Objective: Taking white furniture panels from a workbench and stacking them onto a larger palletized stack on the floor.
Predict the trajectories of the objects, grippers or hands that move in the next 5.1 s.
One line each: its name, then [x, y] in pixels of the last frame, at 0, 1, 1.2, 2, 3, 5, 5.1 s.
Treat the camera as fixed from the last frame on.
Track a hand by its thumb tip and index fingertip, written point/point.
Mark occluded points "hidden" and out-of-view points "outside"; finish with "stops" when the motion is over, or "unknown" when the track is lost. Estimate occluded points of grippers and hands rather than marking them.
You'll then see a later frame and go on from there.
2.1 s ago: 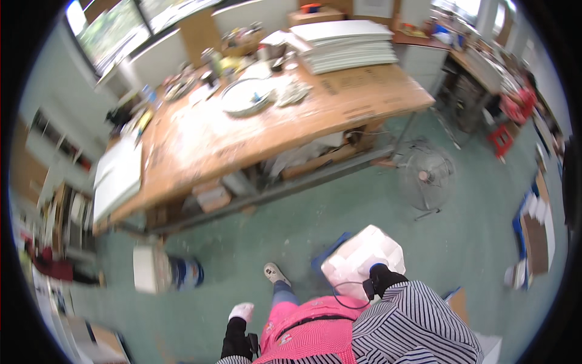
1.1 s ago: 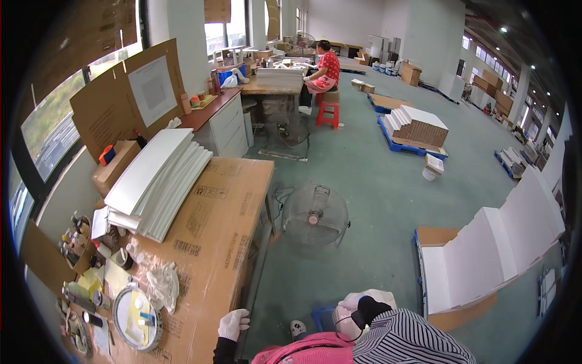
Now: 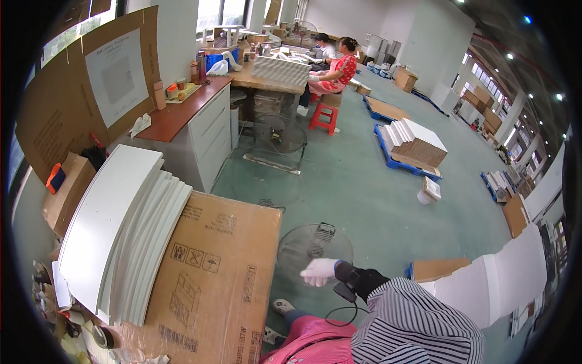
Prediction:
right hand: [302, 273]/[309, 281] [247, 242]/[257, 254] [247, 241]/[257, 253] [246, 237]/[257, 253] stops

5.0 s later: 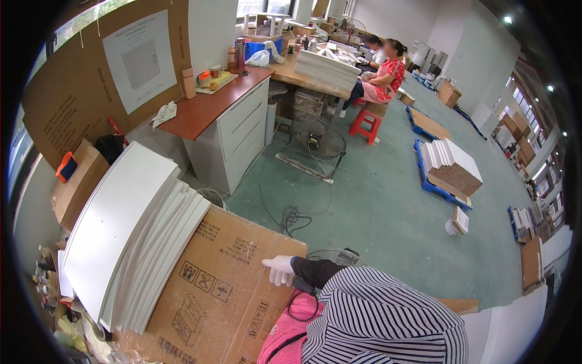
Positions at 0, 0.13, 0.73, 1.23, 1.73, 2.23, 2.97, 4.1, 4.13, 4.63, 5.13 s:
bundle of white furniture panels: [116, 217] [116, 217] [116, 217] [122, 224] [118, 229] [127, 231] [140, 243] [147, 259] [148, 258] [151, 258] [179, 269]
left hand: outside outside [154, 360]/[149, 354] [92, 303]/[100, 305] [94, 309]/[98, 310] [107, 318]/[105, 318] [145, 347]/[148, 343] [113, 333]/[130, 335] [112, 333]/[129, 335] [117, 336]/[132, 336] [126, 351]/[129, 335]
right hand: [264, 262]/[273, 281] [264, 262]/[273, 281] [247, 174]/[250, 186] [177, 153]/[187, 152] [155, 156]/[170, 156] [163, 152]/[178, 154] [169, 153]/[181, 154] [148, 162]/[161, 165] [148, 163]/[161, 166] [150, 160]/[166, 163] [199, 159]/[206, 166]

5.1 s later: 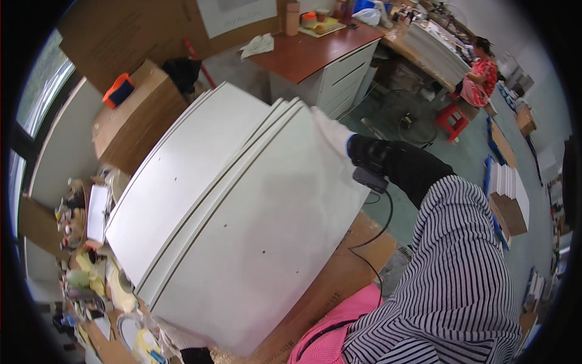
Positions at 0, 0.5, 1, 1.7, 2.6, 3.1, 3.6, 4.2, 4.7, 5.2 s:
bundle of white furniture panels: [255, 237] [276, 260] [282, 274] [262, 305] [261, 291] [278, 270] [276, 276] outside outside outside
left hand: [157, 316]/[166, 299] [178, 359]/[172, 342] outside/[178, 358] outside/[185, 357] [193, 344]/[187, 332] [188, 350]/[181, 337] [209, 329]/[209, 329] outside outside outside
right hand: [317, 109]/[316, 117] [375, 141]/[363, 133] [404, 136]/[369, 134] [348, 153]/[343, 125] [224, 336]/[207, 306] [383, 123]/[356, 124] [352, 163]/[350, 151] [211, 255]/[203, 239] outside unknown

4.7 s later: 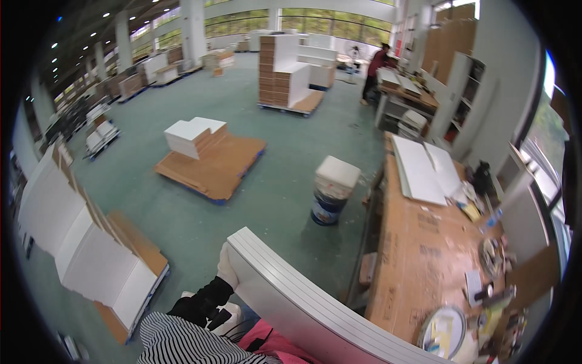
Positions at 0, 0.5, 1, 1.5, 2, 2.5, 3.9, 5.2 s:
bundle of white furniture panels: [314, 318] [258, 228] [184, 223] [124, 234] [90, 261] [79, 269] [74, 246] [82, 249]
left hand: [226, 245]/[243, 244] [165, 247]/[177, 244] [146, 298]/[144, 293] [118, 324]/[119, 319] [95, 339]/[107, 341] [72, 328]/[83, 333] [56, 264]/[62, 276] [69, 283]/[72, 283]
right hand: [459, 309]/[457, 299] [359, 164]/[354, 163] [248, 130]/[245, 134] [152, 145]/[152, 152] [90, 198]/[99, 206] [84, 210]/[96, 217] [90, 204]/[102, 209] [95, 197]/[102, 201]

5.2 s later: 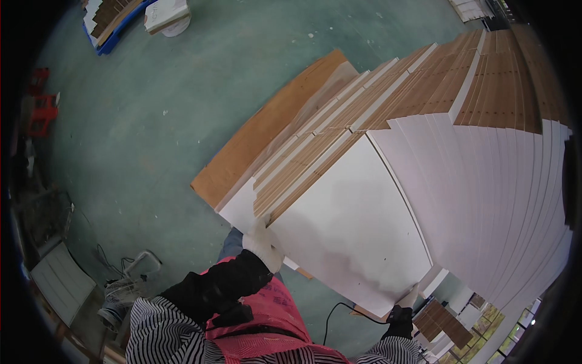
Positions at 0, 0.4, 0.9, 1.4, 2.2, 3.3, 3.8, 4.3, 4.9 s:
left hand: [272, 222]/[275, 215] [267, 220]/[271, 215] [273, 215]/[282, 213] [293, 187]/[286, 179] [289, 184]/[289, 180] [293, 183]/[290, 175] [298, 177]/[297, 180] [296, 180]/[292, 177] [221, 182]/[235, 191]
right hand: [420, 283]/[411, 277] [422, 280]/[413, 275] [422, 281]/[413, 275] [424, 280]/[413, 273] [423, 280]/[413, 273] [423, 281]/[413, 275] [422, 281]/[412, 274] [422, 280]/[412, 273] [418, 302]/[405, 301]

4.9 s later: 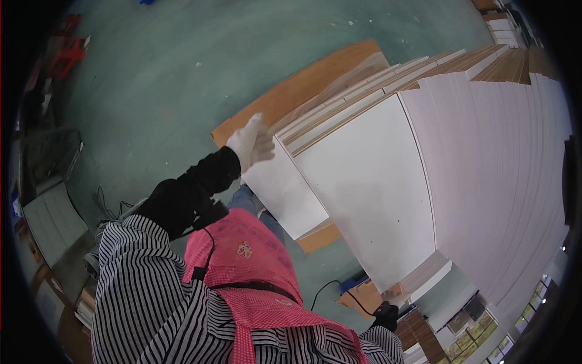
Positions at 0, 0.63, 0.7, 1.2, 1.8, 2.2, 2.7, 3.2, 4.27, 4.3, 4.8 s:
bundle of white furniture panels: [375, 191] [384, 191] [384, 188] [382, 201] stops
left hand: [258, 113]/[265, 131] [305, 139]/[304, 159] [304, 134]/[304, 159] [306, 128]/[309, 140] [323, 129]/[318, 119] [321, 128]/[315, 120] [323, 128]/[316, 120] [320, 129]/[314, 122] [328, 122]/[316, 111] [331, 123]/[320, 111] [324, 124]/[312, 112]
right hand: [412, 292]/[398, 291] [364, 268]/[375, 267] [364, 266]/[374, 264] [363, 270]/[371, 268] [388, 278]/[380, 273] [388, 275]/[378, 273] [387, 274]/[379, 271] [391, 276]/[384, 272] [355, 257]/[351, 240] [349, 254]/[343, 235] [330, 215]/[318, 200]

